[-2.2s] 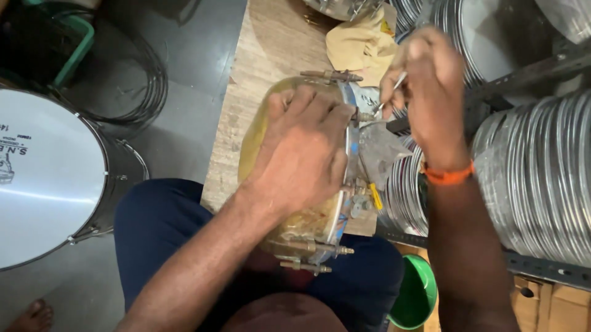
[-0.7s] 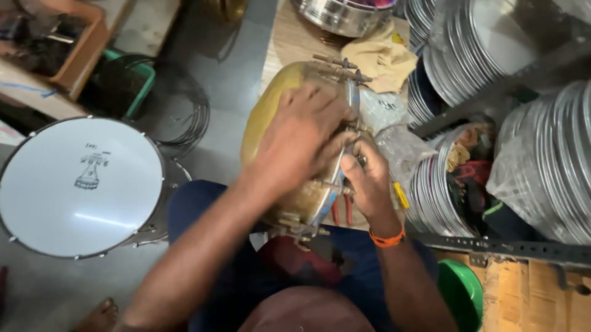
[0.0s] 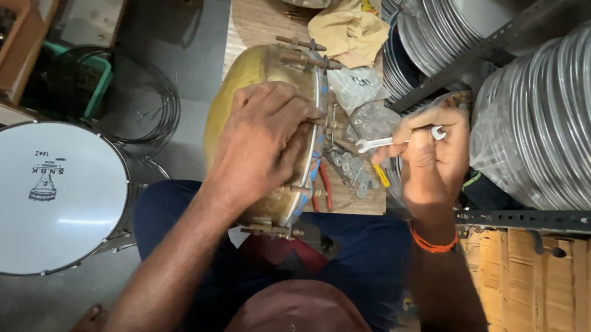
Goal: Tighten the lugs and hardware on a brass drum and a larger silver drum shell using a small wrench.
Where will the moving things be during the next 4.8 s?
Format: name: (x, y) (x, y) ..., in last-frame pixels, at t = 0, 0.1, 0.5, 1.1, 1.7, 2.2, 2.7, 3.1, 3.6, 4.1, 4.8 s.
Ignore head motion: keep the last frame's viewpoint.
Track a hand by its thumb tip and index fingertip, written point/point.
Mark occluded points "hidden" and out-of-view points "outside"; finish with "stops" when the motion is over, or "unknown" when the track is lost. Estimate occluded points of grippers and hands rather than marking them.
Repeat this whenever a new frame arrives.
brass bowl-shaped drum: (266, 138) (266, 136) (265, 131) (261, 125) (273, 127) (270, 123) (269, 118) (269, 115) (268, 113) (274, 108) (290, 99)
small silver wrench: (399, 139) (394, 135) (366, 133) (369, 118) (378, 136) (384, 149) (370, 152) (343, 160) (342, 154) (349, 140) (378, 137)
left hand: (304, 129)/(315, 113) (305, 130)/(315, 111) (304, 131)/(315, 107) (309, 148)/(320, 119) (309, 163)/(319, 134) (305, 145)/(316, 114) (311, 141)/(319, 114) (313, 140)/(320, 114) (313, 139)/(319, 114) (326, 116)/(332, 93) (349, 106)/(351, 93)
right hand: (420, 133)/(416, 129) (408, 132)/(405, 127) (366, 132)/(371, 130) (384, 101)/(370, 107) (388, 100)/(382, 104) (409, 147)/(395, 151) (378, 157)/(381, 155) (318, 195)/(327, 188) (316, 190)/(319, 175) (336, 173)/(342, 140) (352, 130)/(363, 132)

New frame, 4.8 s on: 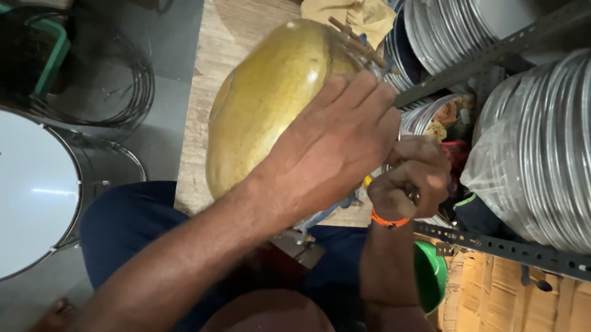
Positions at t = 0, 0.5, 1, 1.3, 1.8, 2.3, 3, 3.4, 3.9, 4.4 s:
brass bowl-shaped drum: (295, 124) (301, 142) (244, 146) (247, 177) (260, 183) (276, 172) (281, 158) (281, 157) (282, 154) (275, 155)
small silver wrench: (399, 175) (386, 193) (290, 212) (316, 200) (437, 195) (430, 168) (448, 168) (412, 168) (405, 163) (415, 144)
left hand: (372, 142)/(376, 126) (355, 155)/(376, 130) (294, 111)/(305, 84) (293, 62)/(310, 44) (296, 162)/(310, 114) (332, 167)/(344, 115) (342, 169)/(354, 119) (344, 172)/(356, 120) (350, 173)/(360, 123) (354, 175)/(360, 121)
right hand: (367, 162)/(381, 168) (349, 244)/(370, 222) (261, 209)/(283, 211) (283, 190)/(283, 198) (451, 191)/(441, 156) (443, 172)/(440, 163) (484, 211)/(459, 185) (404, 205)/(402, 184) (386, 199)/(386, 178) (450, 149)/(426, 134)

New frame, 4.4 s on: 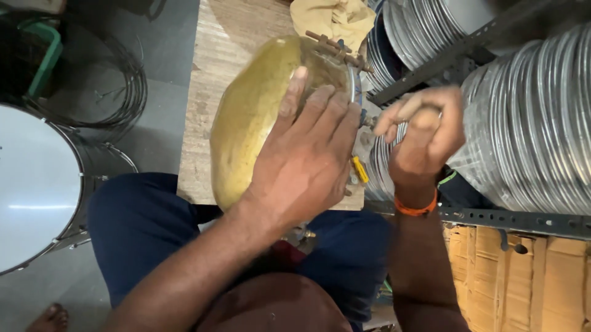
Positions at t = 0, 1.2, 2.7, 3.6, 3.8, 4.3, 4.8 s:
brass bowl-shaped drum: (283, 131) (254, 158) (227, 142) (241, 139) (257, 136) (267, 155) (278, 179)
small silver wrench: (399, 118) (353, 189) (315, 148) (372, 196) (371, 220) (382, 245) (429, 199)
left hand: (349, 146)/(354, 100) (242, 143)/(212, 98) (115, 151)/(121, 137) (169, 180)/(159, 176) (185, 154)/(171, 152) (291, 104)/(292, 79) (304, 152)/(318, 142)
right hand: (426, 117)/(409, 112) (368, 189)/(360, 179) (312, 148)/(309, 157) (385, 199)/(385, 195) (385, 214)/(378, 217) (388, 237)/(387, 225) (448, 196)/(444, 186)

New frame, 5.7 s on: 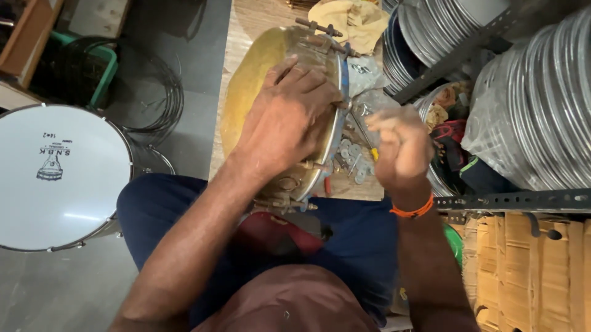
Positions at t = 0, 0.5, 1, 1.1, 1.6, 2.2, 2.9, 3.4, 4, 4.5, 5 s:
brass bowl-shaped drum: (284, 118) (279, 113) (280, 101) (279, 98) (289, 96) (282, 94) (280, 67) (281, 59) (283, 58) (281, 54) (277, 67)
small silver wrench: (380, 124) (376, 111) (372, 96) (369, 89) (391, 48) (409, 46) (390, 74) (377, 71) (358, 69) (358, 70) (362, 34)
left hand: (327, 113)/(337, 97) (338, 138)/(333, 92) (336, 115)/(334, 76) (336, 112)/(333, 73) (348, 112)/(346, 67) (333, 109)/(327, 79) (339, 92)/(332, 49) (335, 88)/(331, 46) (332, 96)/(332, 47) (330, 91)/(329, 45) (332, 91)/(327, 45)
right hand: (389, 121)/(390, 118) (366, 132)/(358, 124) (378, 60)/(367, 72) (384, 50)/(366, 64) outside/(356, 32) (415, 28)/(404, 25) (410, 64)/(399, 62) (389, 78)/(383, 75) (365, 82)/(359, 76) (362, 65)/(362, 69) outside/(373, 6)

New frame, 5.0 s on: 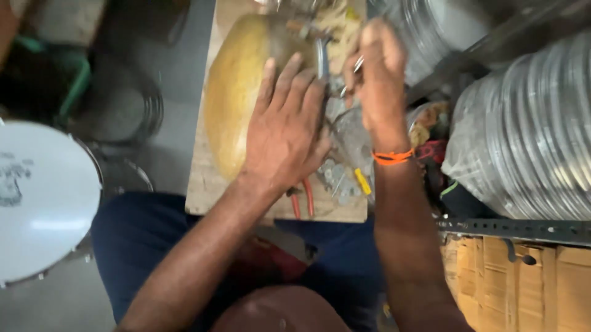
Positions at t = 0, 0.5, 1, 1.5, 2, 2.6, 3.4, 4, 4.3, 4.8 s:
brass bowl-shaped drum: (268, 101) (270, 128) (260, 144) (262, 142) (273, 136) (275, 130) (284, 167) (283, 143) (273, 132) (254, 162)
small silver wrench: (356, 70) (338, 124) (322, 173) (389, 152) (380, 159) (371, 144) (381, 169) (325, 217) (309, 231) hidden
left hand: (324, 126)/(320, 82) (288, 188)/(290, 155) (272, 160)/(276, 137) (304, 153)/(300, 123) (316, 150)/(317, 121) (323, 150)/(320, 118) (321, 208)/(327, 177) (318, 187)/(262, 106) (277, 173)/(204, 103) (218, 248)/(144, 213)
right hand: (381, 27)/(367, 43) (297, 209)/(312, 187) (304, 173)/(306, 177) (418, 147)/(396, 127) (386, 165)/(381, 147) (380, 140)/(375, 139) (410, 138)/(393, 147) (303, 211)/(301, 216) (307, 212)/(294, 211) (308, 205)/(304, 212)

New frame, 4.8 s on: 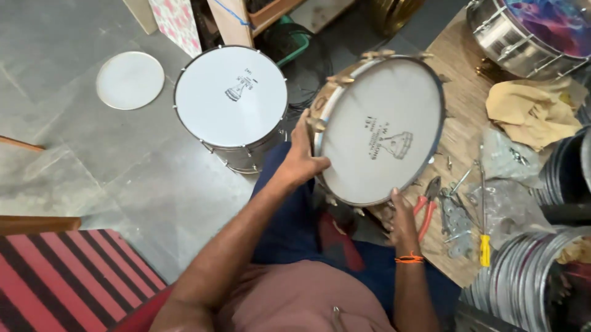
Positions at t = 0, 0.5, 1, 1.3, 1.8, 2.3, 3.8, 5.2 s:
brass bowl-shaped drum: (379, 129) (337, 126) (335, 121) (343, 118) (181, 65) (92, 143) (177, 202) (177, 202)
small silver wrench: hidden hidden hidden (390, 222) (398, 219) (384, 209) (297, 84) (338, 96)
large silver drum with white head: (231, 100) (231, 100) (231, 100) (231, 100) (231, 100) (231, 100) (231, 100) (257, 48)
left hand: (330, 161)/(304, 110) (309, 155)/(297, 135) (300, 157)/(303, 146) (302, 168)/(292, 149) (189, 147)/(192, 135) (116, 160)/(119, 167) (167, 221)/(166, 228) outside/(169, 14)
right hand: (396, 190)/(387, 197) (394, 178)/(378, 184) (387, 209)/(380, 210) (390, 207)/(380, 212) (393, 214)/(382, 218) (379, 203)/(371, 209) (288, 83)/(292, 86) (338, 80)/(332, 83)

